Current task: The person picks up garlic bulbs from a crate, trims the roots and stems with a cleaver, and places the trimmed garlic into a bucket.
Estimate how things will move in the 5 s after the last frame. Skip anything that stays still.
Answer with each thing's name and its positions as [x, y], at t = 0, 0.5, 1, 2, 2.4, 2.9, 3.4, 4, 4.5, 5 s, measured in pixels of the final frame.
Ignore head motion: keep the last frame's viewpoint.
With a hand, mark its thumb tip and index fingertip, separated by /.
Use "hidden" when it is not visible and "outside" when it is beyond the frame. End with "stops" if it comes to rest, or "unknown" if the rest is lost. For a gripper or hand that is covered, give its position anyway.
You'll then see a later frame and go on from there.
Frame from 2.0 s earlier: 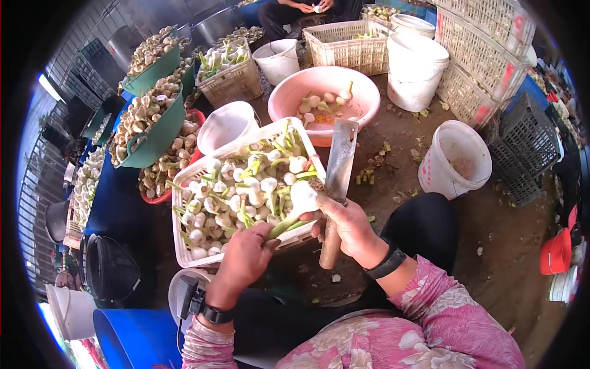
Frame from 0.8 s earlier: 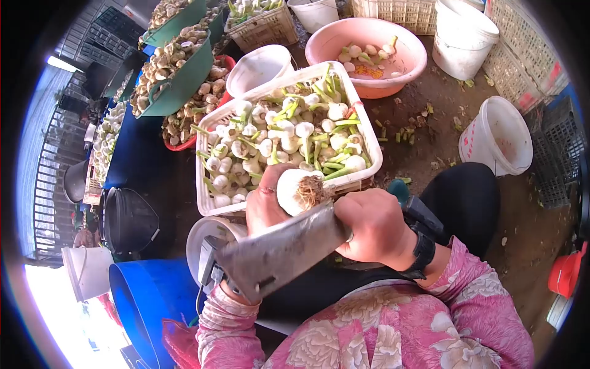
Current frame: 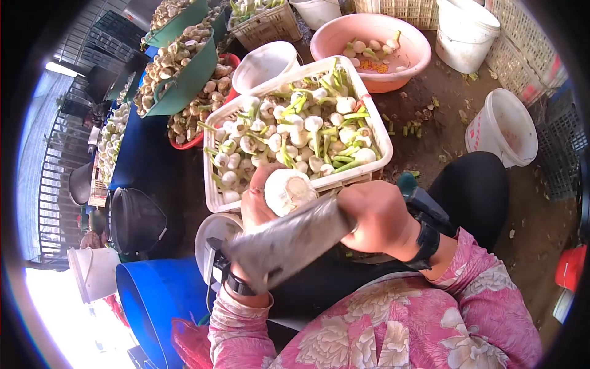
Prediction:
steel cleaver: [295, 240] [314, 167] [343, 148] [351, 131] [341, 153] [349, 166] [391, 123] [298, 231] [330, 212] [327, 169]
garlic bulb with green stem: [289, 192] [289, 192] [288, 189] [227, 243] hidden hidden hidden hidden hidden hidden
garlic bulb with green stem: hidden hidden hidden hidden hidden hidden [344, 179] [302, 180] [318, 182] [274, 195]
left hand: [302, 201]/[282, 165] [310, 213]/[294, 175] [311, 208]/[277, 159] [205, 222]/[191, 218] [235, 174]/[227, 180] [221, 155]/[235, 157] [349, 202]/[322, 151] [329, 192]/[299, 158] [336, 214]/[311, 175] [297, 225]/[273, 172]
right hand: [337, 224]/[349, 210] [345, 182]/[354, 173] [360, 173]/[366, 170] [351, 178]/[355, 176] [342, 181]/[348, 177] [338, 176]/[343, 168] [361, 167]/[358, 162] [342, 219]/[347, 203] [357, 197]/[366, 186] [350, 180]/[359, 169]

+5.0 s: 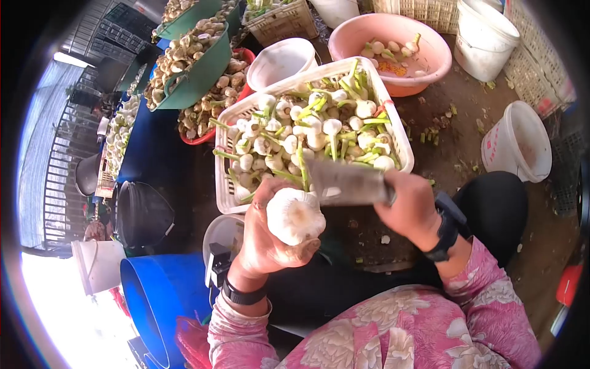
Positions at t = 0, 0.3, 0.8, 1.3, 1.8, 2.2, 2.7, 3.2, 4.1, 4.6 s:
steel cleaver: [348, 184] [316, 219] [342, 166] [374, 127] [348, 177] [349, 166] [346, 172] [326, 238] [367, 162] [367, 180]
garlic bulb with green stem: [295, 216] [292, 204] [255, 207] [205, 221] hidden hidden hidden hidden hidden hidden
garlic bulb with green stem: hidden hidden hidden hidden hidden hidden [319, 171] [322, 196] [258, 185] [232, 249]
left hand: [319, 249]/[293, 190] [318, 236]/[294, 196] [277, 226]/[243, 174] [190, 210]/[198, 207] [249, 172]/[244, 173] [265, 186]/[260, 187] [337, 180]/[336, 160] [347, 202]/[325, 171] [266, 196]/[257, 158] [203, 219]/[188, 211]
right hand: [372, 197]/[382, 185] [353, 218]/[362, 207] [353, 196]/[365, 192] [380, 167]/[387, 164] [361, 202]/[368, 196] [362, 192]/[368, 189] [376, 196]/[383, 191] [370, 224]/[383, 209] [366, 203]/[365, 196] [367, 204]/[372, 198]

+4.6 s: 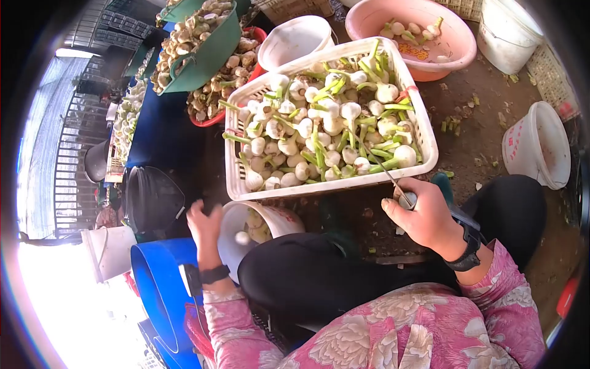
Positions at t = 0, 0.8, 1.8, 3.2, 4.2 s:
steel cleaver: [389, 177] [371, 151] [327, 263] [362, 140] [383, 159]
garlic bulb with green stem: hidden [273, 182] [339, 210] [297, 211] hidden
left hand: [212, 208]/[196, 200] [273, 187]/[272, 178] [369, 228]/[335, 181] [309, 257]/[281, 164] [252, 163]/[253, 171]
right hand: [388, 205]/[393, 197] [376, 186]/[382, 184] [379, 241]/[393, 225] [374, 211]/[375, 198] [380, 208]/[391, 212]

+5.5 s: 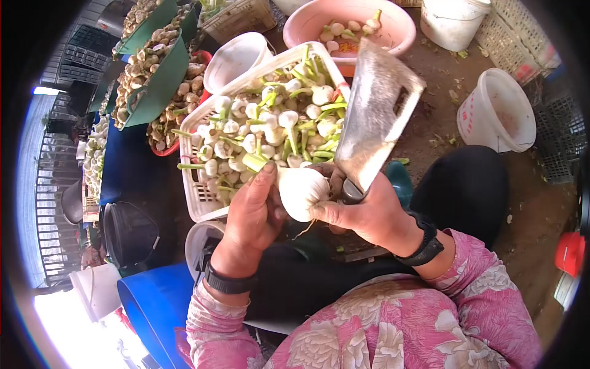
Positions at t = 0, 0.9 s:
steel cleaver: [373, 120] [268, 264]
garlic bulb with green stem: [303, 193] [272, 207]
left hand: [273, 169]/[295, 176] [296, 215]/[262, 174]
right hand: [316, 211]/[312, 175] [313, 235]/[325, 220]

